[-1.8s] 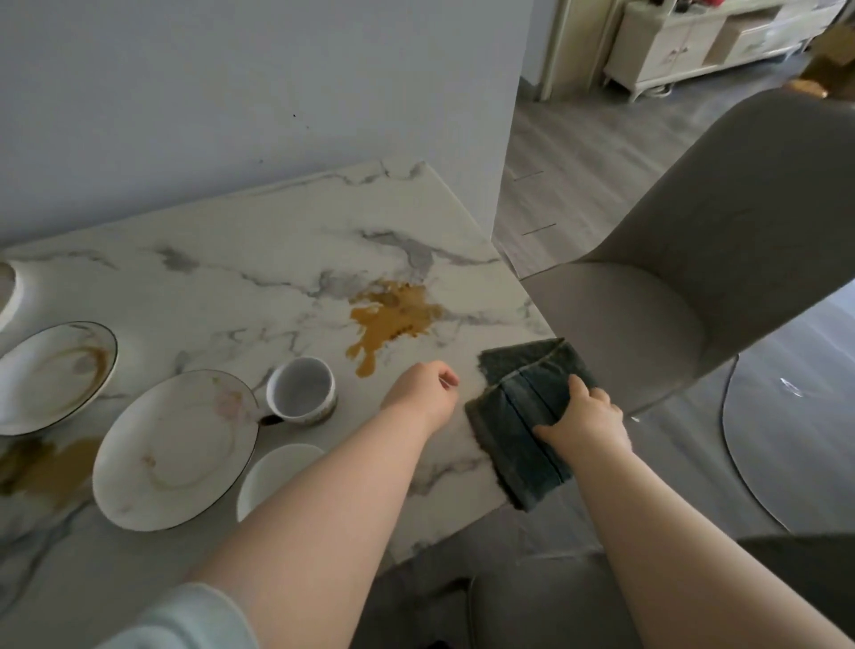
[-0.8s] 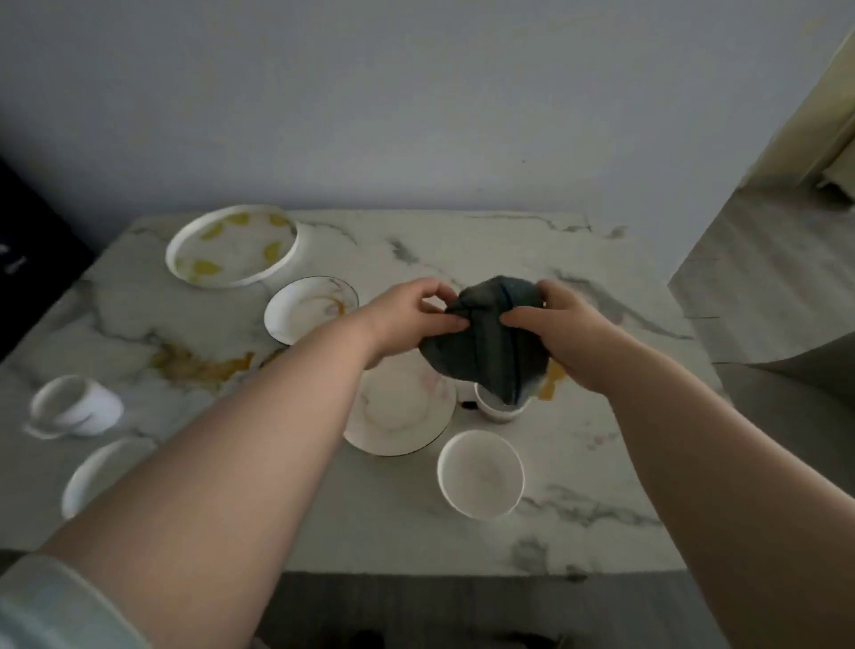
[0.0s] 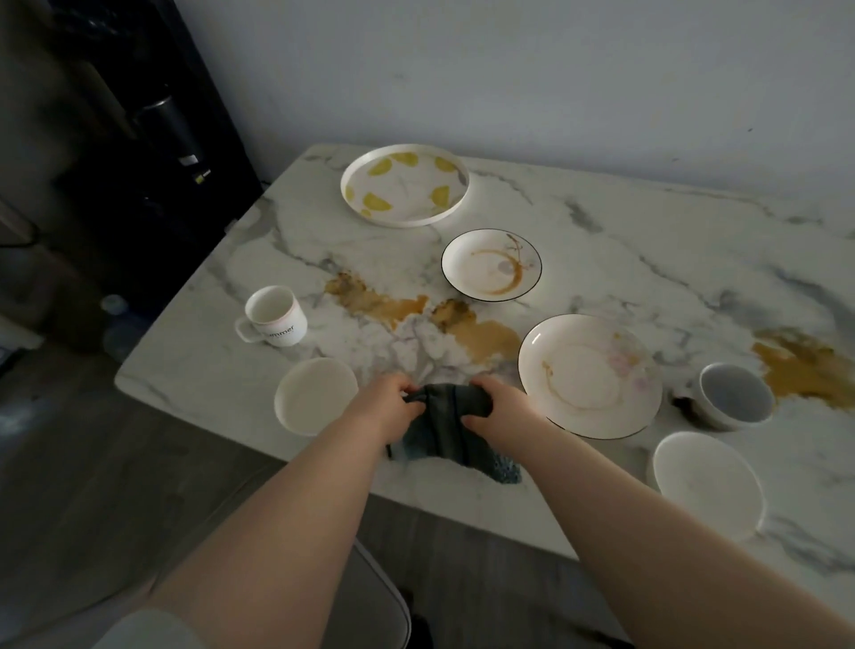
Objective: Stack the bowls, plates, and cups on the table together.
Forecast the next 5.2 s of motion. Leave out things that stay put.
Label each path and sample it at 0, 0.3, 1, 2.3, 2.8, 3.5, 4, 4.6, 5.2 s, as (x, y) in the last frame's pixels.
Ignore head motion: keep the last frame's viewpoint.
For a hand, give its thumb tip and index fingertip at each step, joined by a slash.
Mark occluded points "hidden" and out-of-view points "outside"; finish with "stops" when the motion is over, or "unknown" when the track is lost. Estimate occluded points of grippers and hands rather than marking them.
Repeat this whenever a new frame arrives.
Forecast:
small black-rimmed plate: (492, 265) (492, 265) (492, 265) (582, 367) (577, 380) stops
round lemon-patterned tray: (405, 185) (405, 185) (405, 185) (405, 185) (405, 185) (405, 185) (405, 185) (460, 207) (563, 255)
left hand: (425, 401)/(421, 393) (418, 375)/(414, 357) (448, 281)/(438, 275) (519, 349)/(522, 346) (514, 354)/(517, 347) (440, 311)/(443, 313) (400, 224)/(380, 225) (420, 230)/(417, 239) (488, 252)/(473, 244)
right hand: (462, 417)/(467, 385) (471, 395)/(480, 369) (545, 272)/(555, 264) (646, 399)/(645, 406) (637, 410)/(633, 407) (571, 311)/(576, 311) (498, 227)/(497, 224) (541, 220)/(551, 219) (631, 272)/(649, 273)

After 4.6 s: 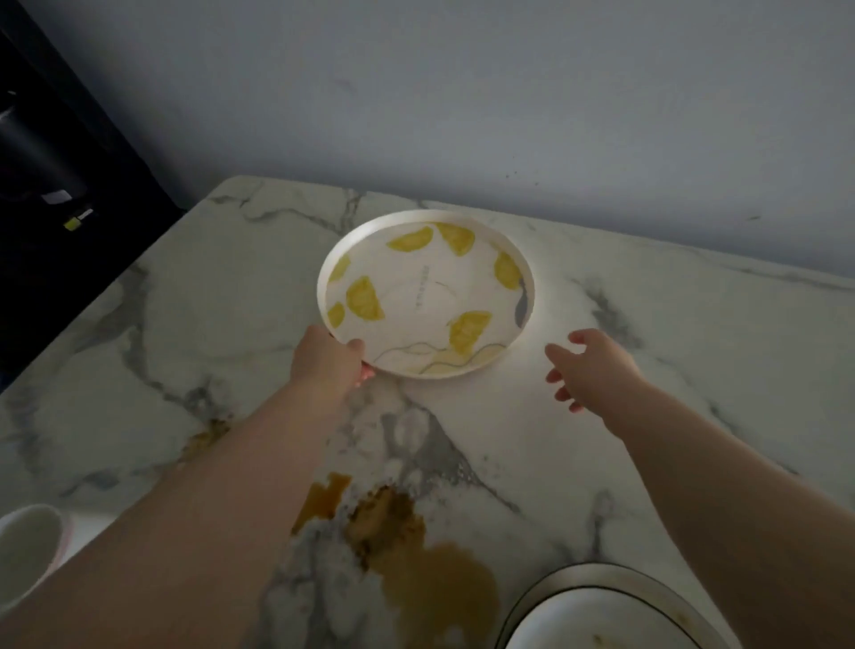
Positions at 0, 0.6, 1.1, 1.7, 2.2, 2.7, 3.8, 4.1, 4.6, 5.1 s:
small black-rimmed plate: (601, 625) (601, 625) (601, 625) (601, 625) (601, 625) (601, 625) (601, 625) (601, 625) (601, 625) outside
large floral plate: (608, 578) (608, 578) (608, 578) (608, 578) (608, 578) (608, 578) (608, 578) (608, 578) (608, 578) outside
round lemon-patterned tray: (426, 293) (588, 408) stops
left hand: (355, 343)/(352, 352) (457, 407)/(436, 379) outside outside outside outside outside/(576, 586) outside outside/(595, 608) outside/(496, 612)
right hand: (551, 345)/(567, 333) (712, 472)/(743, 465) outside outside outside outside outside outside outside outside

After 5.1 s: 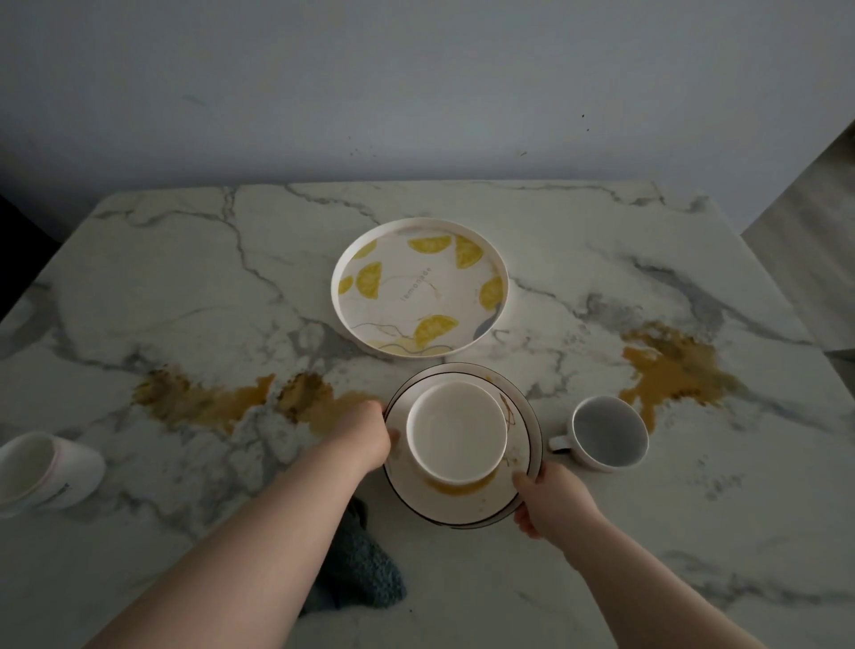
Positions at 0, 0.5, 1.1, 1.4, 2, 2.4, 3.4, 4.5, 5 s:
small black-rimmed plate: (457, 451) (437, 418) (425, 265) (425, 269) (424, 265) (432, 254) stops
large floral plate: (462, 446) (443, 414) (430, 262) (429, 265) (428, 268) (435, 258) stops
white bowl: (457, 431) (438, 399) (424, 241) (423, 249) (425, 243) (431, 232) stops
white bowl: (458, 439) (439, 407) (425, 253) (424, 259) (426, 254) (432, 246) stops
white mug with lettering: (47, 472) (47, 472) hidden hidden hidden hidden (91, 379) (351, 268) (350, 265)
left hand: (398, 429)/(385, 420) (371, 396)/(369, 392) (365, 264)/(359, 270) (376, 269)/(370, 273) (377, 253)/(360, 267) (227, 237)/(229, 242) (55, 415)/(41, 448) (345, 281)/(350, 299) (370, 221)/(358, 222)
right hand: (522, 479)/(517, 494) (504, 444)/(507, 452) (489, 273)/(490, 283) (481, 272)/(483, 281) (478, 259)/(486, 280) (341, 250)/(356, 251) (118, 394)/(90, 359) (425, 306)/(414, 305) (492, 257)/(484, 266)

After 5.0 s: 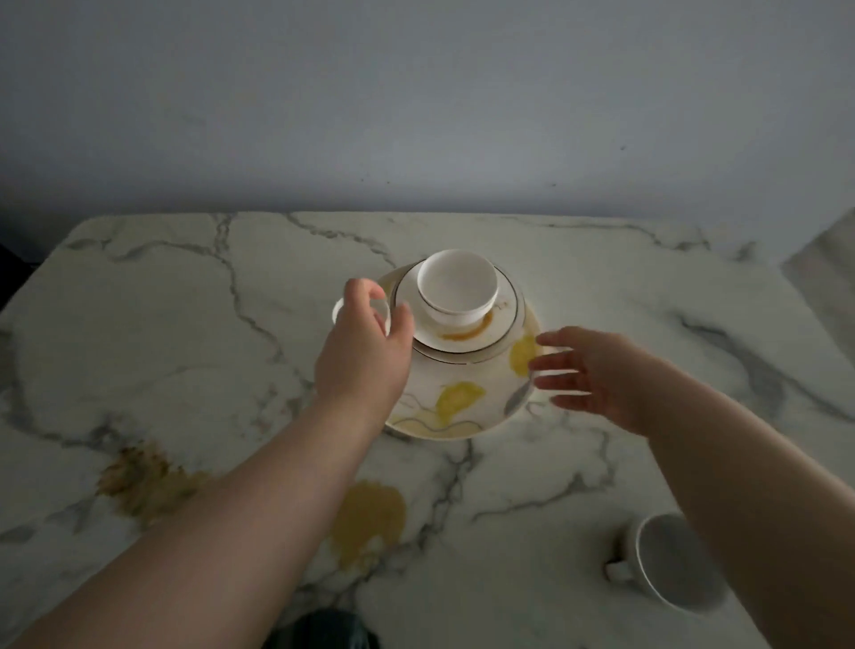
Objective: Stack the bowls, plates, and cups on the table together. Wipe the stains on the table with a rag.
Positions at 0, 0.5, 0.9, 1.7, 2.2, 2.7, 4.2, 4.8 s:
dark green rag: (321, 632) (321, 632) (321, 632) (321, 632) (321, 632) outside (608, 625) (596, 489)
grey-lined cup with dark handle: (672, 562) (690, 574) (567, 430) (450, 387) stops
left hand: (401, 298)/(384, 296) (645, 604)/(623, 581) (520, 442)/(514, 450) (406, 400)/(412, 401) (329, 451)/(332, 445) outside/(305, 639) (586, 614)/(569, 544) (660, 560)/(612, 478)
right hand: (546, 341)/(533, 347) (724, 546)/(704, 542) (607, 407)/(592, 405) (475, 370)/(467, 369) (399, 488)/(392, 466) outside (676, 636)/(678, 564) (629, 556)/(622, 490)

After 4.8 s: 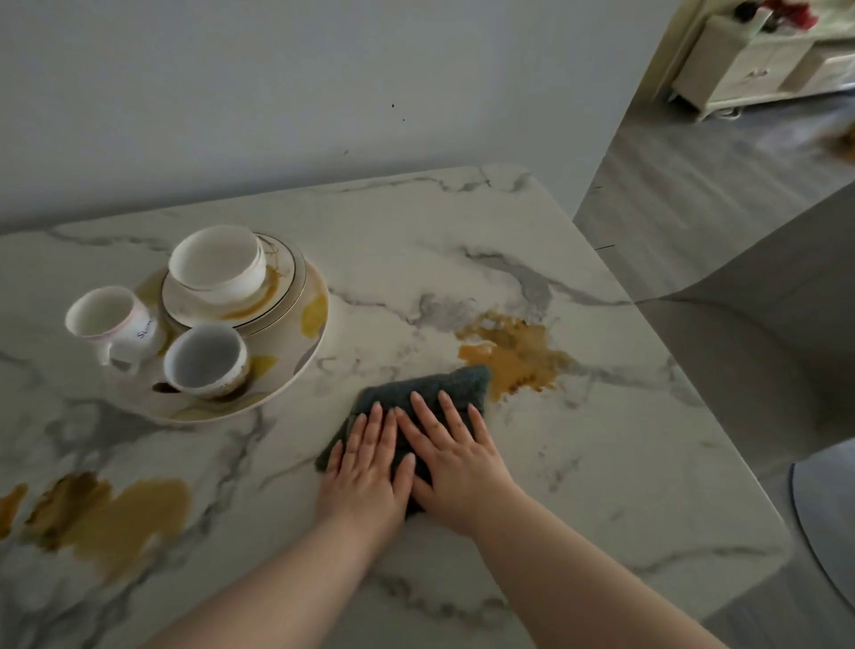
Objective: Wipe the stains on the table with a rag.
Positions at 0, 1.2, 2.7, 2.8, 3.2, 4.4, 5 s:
dark green rag: (407, 422) (509, 414) (573, 344) (577, 374) (543, 345) (507, 479) (540, 404)
left hand: (407, 458)/(382, 402) (507, 429)/(503, 382) (585, 342)/(577, 302) (590, 375)/(580, 329) (546, 343)/(541, 303) (493, 528)/(490, 474) (543, 428)/(542, 377)
right hand: (401, 466)/(397, 411) (496, 439)/(504, 394) (579, 353)/(583, 314) (579, 385)/(584, 342) (550, 343)/(552, 305) (497, 527)/(508, 462) (546, 425)/(552, 377)

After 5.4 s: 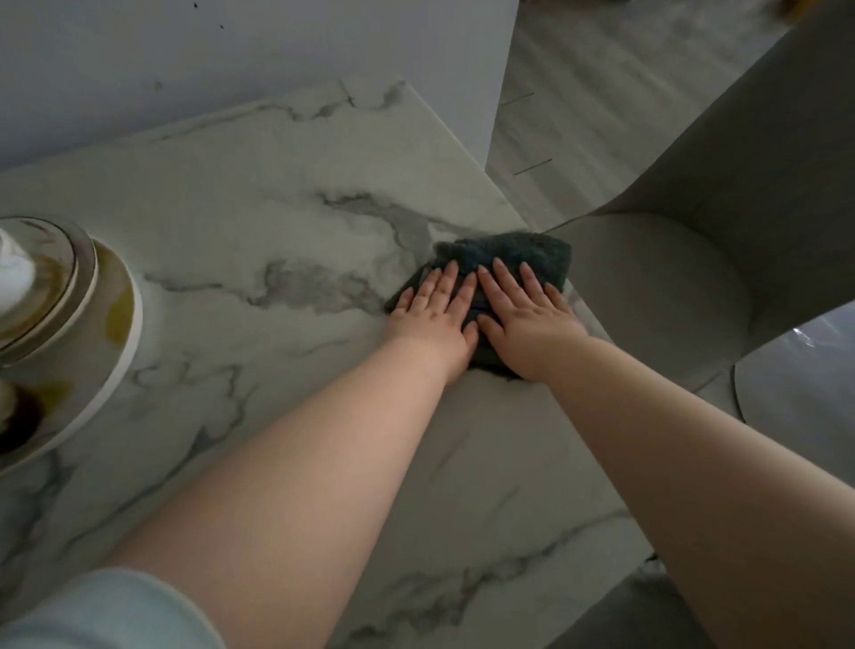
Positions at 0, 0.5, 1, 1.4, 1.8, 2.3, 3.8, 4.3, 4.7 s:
dark green rag: (484, 288) (446, 454) (249, 564) (254, 365) (284, 223) (322, 336) (303, 341) (356, 548) (406, 388)
left hand: (473, 316)/(468, 268) (428, 488)/(430, 420) (228, 626)/(213, 545) (255, 401)/(239, 345) (283, 249)/(266, 211) (317, 399)/(309, 373) (305, 377)/(286, 322) (349, 645)/(346, 518) (407, 434)/(391, 368)
right hand: (479, 311)/(482, 263) (425, 485)/(445, 417) (235, 645)/(266, 555) (244, 395)/(248, 338) (283, 241)/(276, 201) (322, 381)/(325, 344) (302, 369)/(296, 315) (363, 625)/(375, 542) (404, 428)/(401, 363)

